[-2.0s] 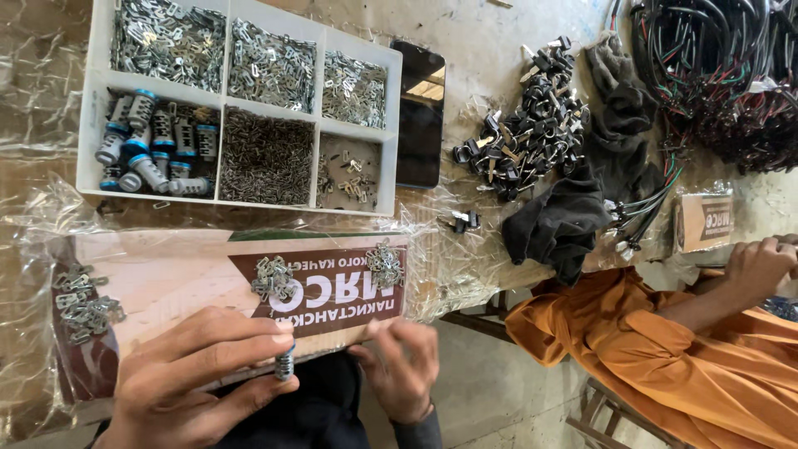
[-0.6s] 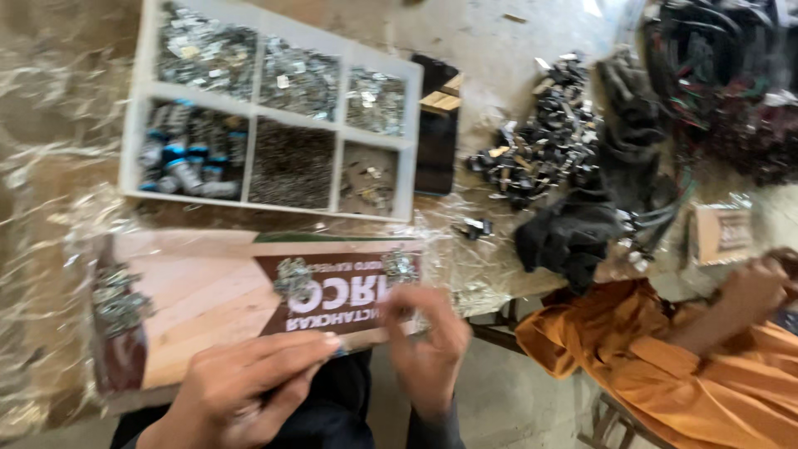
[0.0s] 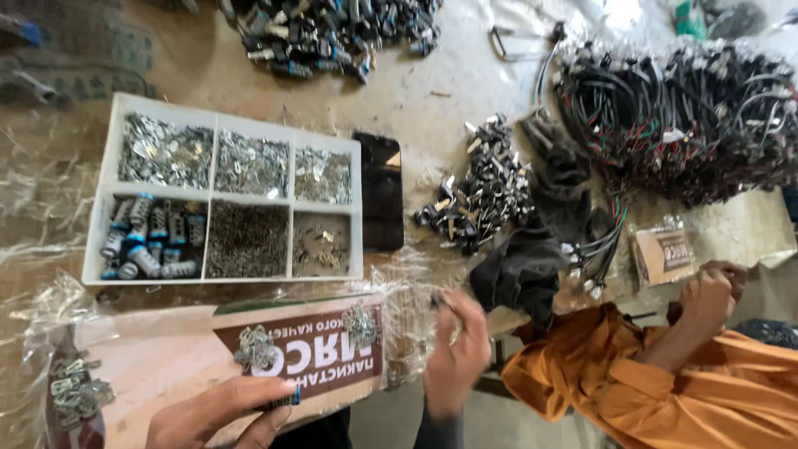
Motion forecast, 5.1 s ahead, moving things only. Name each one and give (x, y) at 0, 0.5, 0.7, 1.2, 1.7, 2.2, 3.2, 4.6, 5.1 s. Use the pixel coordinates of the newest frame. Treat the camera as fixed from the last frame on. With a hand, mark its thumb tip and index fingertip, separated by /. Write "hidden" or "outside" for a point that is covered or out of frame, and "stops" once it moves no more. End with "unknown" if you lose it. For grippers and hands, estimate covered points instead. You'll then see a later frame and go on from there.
grey lock cylinder with blue cap: (282, 398) (265, 408) (259, 408) (261, 422) (244, 409) (235, 404) (219, 400) (235, 409) (220, 417)
black-headed keys on a ring: (439, 303) (303, 409) (300, 415) (295, 408) (290, 401) (268, 398) hidden (268, 396) (259, 404)
left hand: (278, 409)/(282, 385) (259, 413)/(260, 392) (254, 419)/(252, 397) (248, 421)/(257, 401) (238, 416)/(247, 393) (229, 414)/(240, 394) (215, 413)/(219, 393) (233, 427)/(225, 389) (218, 431)/(204, 401)
right hand: (446, 313)/(446, 304) (315, 400)/(313, 381) (303, 408)/(305, 389) (284, 430)/(295, 415) (294, 396)/(306, 383) (269, 394)/(279, 386) (293, 394)/(302, 388) (261, 405)/(263, 385) (261, 402)/(262, 382)

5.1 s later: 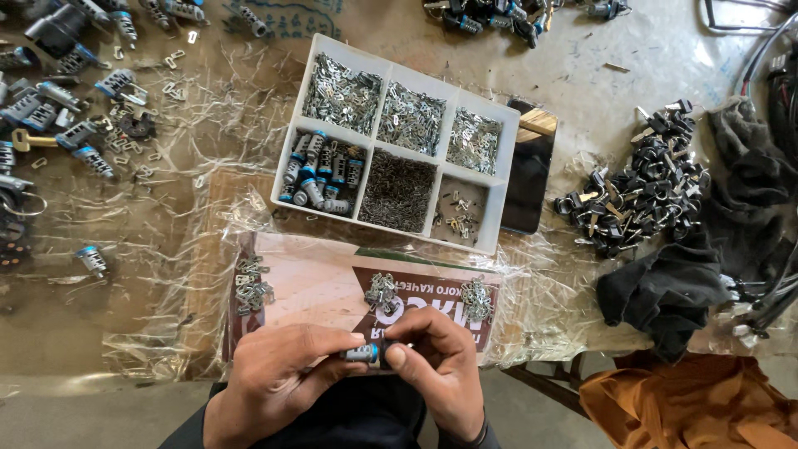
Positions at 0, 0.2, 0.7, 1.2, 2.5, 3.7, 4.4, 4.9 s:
grey lock cylinder with blue cap: (360, 354) (359, 348) (366, 351) (373, 353) (268, 313) (341, 357) (348, 351) (353, 346)
black-headed keys on a ring: (389, 353) (389, 348) (418, 330) (443, 314) (437, 319) (437, 319) (437, 319) (439, 332)
left hand: (355, 366)/(352, 337) (349, 362)/(352, 333) (317, 350)/(311, 329) (366, 365)/(371, 338) (272, 319)/(249, 293) (340, 366)/(331, 339) (339, 369)/(350, 338) (353, 360)/(354, 334)
right hand: (391, 352)/(393, 333) (384, 355)/(391, 338) (462, 358)/(469, 349) (444, 321)/(453, 314) (377, 348)/(382, 338) (352, 375)/(366, 380) (374, 366)/(384, 348) (428, 334)/(443, 327)

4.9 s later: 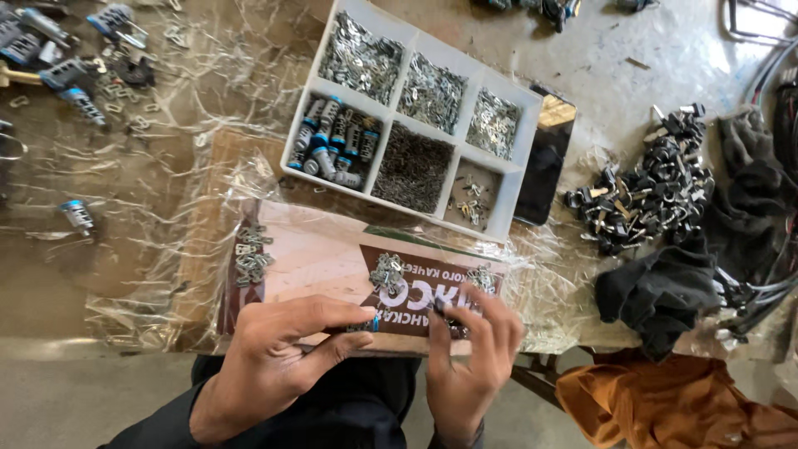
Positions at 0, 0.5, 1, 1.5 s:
grey lock cylinder with blue cap: (362, 326) (340, 328) (336, 341) hidden
black-headed keys on a ring: (448, 317) (390, 335) (369, 336) hidden
left hand: (361, 340)/(364, 313) (335, 341)/(340, 319) (336, 356)/(334, 324) (283, 314)/(261, 300)
right hand: (435, 318)/(452, 312) (394, 340)/(402, 324) (371, 346)/(373, 324) (534, 292)/(568, 189)

